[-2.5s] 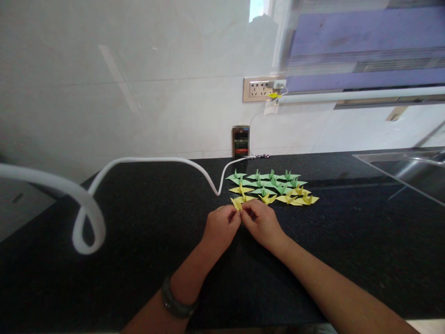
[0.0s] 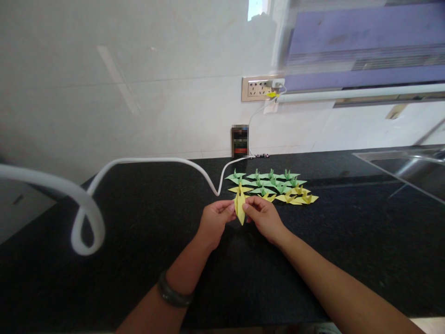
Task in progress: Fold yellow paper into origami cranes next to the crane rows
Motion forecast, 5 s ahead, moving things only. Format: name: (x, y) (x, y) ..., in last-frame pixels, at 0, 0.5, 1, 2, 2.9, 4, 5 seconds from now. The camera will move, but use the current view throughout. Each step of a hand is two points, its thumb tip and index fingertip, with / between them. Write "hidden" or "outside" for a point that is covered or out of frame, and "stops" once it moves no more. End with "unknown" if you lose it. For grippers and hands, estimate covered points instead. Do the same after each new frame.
partly folded yellow paper crane: (240, 208) (240, 209) (239, 208) (239, 213) (239, 216) (242, 222) (242, 220)
left hand: (236, 207)/(237, 204) (236, 210)/(236, 210) (238, 210)/(237, 208) (238, 208)/(236, 211) (238, 211)/(235, 218) (245, 219)/(244, 223) (243, 216)/(241, 220)
right hand: (244, 206)/(243, 207) (241, 208)/(242, 208) (240, 209)/(239, 208) (242, 209)/(244, 214) (238, 218)/(237, 225) (241, 216)/(246, 218) (255, 194)/(253, 202)

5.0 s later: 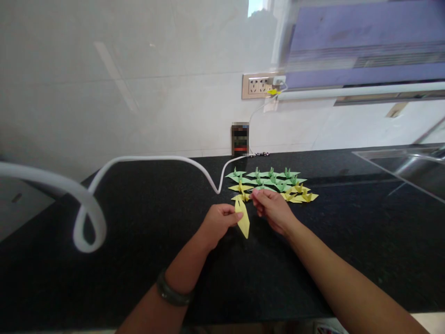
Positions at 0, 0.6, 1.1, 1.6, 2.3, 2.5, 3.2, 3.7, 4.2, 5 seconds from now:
partly folded yellow paper crane: (242, 218) (236, 212) (238, 215) (242, 214) (243, 216) (241, 215) (242, 214) (238, 201) (241, 200) (242, 199)
left hand: (243, 213)/(242, 218) (235, 208)/(234, 211) (239, 210)/(238, 212) (238, 206)/(242, 213) (243, 208)/(242, 219) (241, 208)/(241, 218) (240, 207)/(241, 212) (238, 205)/(241, 205) (242, 210)/(241, 204) (243, 209)/(236, 199)
right hand: (255, 192)/(253, 200) (246, 218)/(236, 210) (245, 219)/(236, 213) (244, 210)/(241, 212) (242, 208)/(246, 213) (243, 206)/(244, 207) (242, 207)/(245, 213) (244, 206)/(243, 206) (245, 206)/(245, 205) (247, 209)/(249, 197)

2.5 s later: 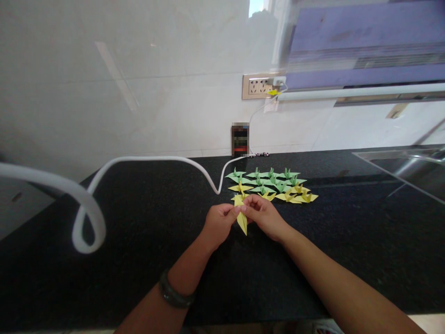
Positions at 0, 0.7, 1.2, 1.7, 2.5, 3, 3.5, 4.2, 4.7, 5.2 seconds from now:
partly folded yellow paper crane: (241, 216) (242, 215) (238, 201) (241, 201) (241, 200) (241, 202) (243, 206) (249, 211) (241, 200) (241, 200)
left hand: (241, 209)/(241, 219) (240, 208)/(241, 213) (238, 206)/(240, 206) (242, 211)/(241, 205) (243, 210)/(236, 200) (240, 208)/(240, 206) (241, 212)/(240, 211) (249, 218)/(250, 224) (239, 206)/(244, 214) (238, 205)/(243, 213)
right hand: (243, 207)/(244, 207) (242, 208)/(245, 213) (244, 207)/(243, 206) (245, 207)/(245, 206) (246, 209)/(249, 197) (245, 210)/(245, 204) (244, 208)/(244, 212) (252, 198)/(249, 213) (245, 209)/(241, 209) (244, 208)/(240, 209)

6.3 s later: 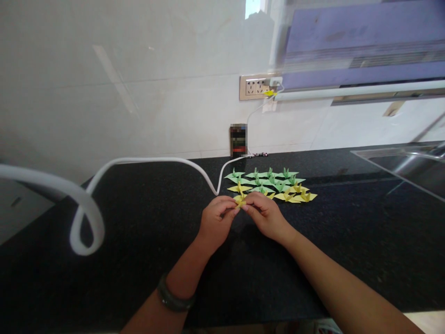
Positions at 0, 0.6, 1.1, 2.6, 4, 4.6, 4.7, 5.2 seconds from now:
right hand: (246, 207)/(242, 209) (243, 211)/(238, 200) (243, 207)/(243, 208) (242, 206)/(243, 205) (245, 214)/(237, 215) (242, 207)/(241, 209) (241, 209)/(241, 212) (245, 207)/(245, 211)

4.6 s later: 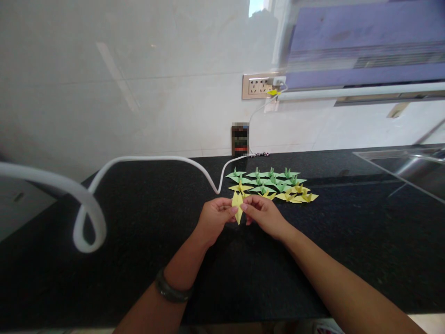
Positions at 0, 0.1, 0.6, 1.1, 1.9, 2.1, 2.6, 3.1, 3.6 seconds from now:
right hand: (243, 206)/(242, 209) (242, 208)/(242, 212) (246, 207)/(246, 210) (244, 206)/(244, 200) (245, 209)/(242, 211) (247, 210)/(241, 208) (248, 212)/(240, 212) (242, 210)/(242, 211) (241, 210)/(247, 215)

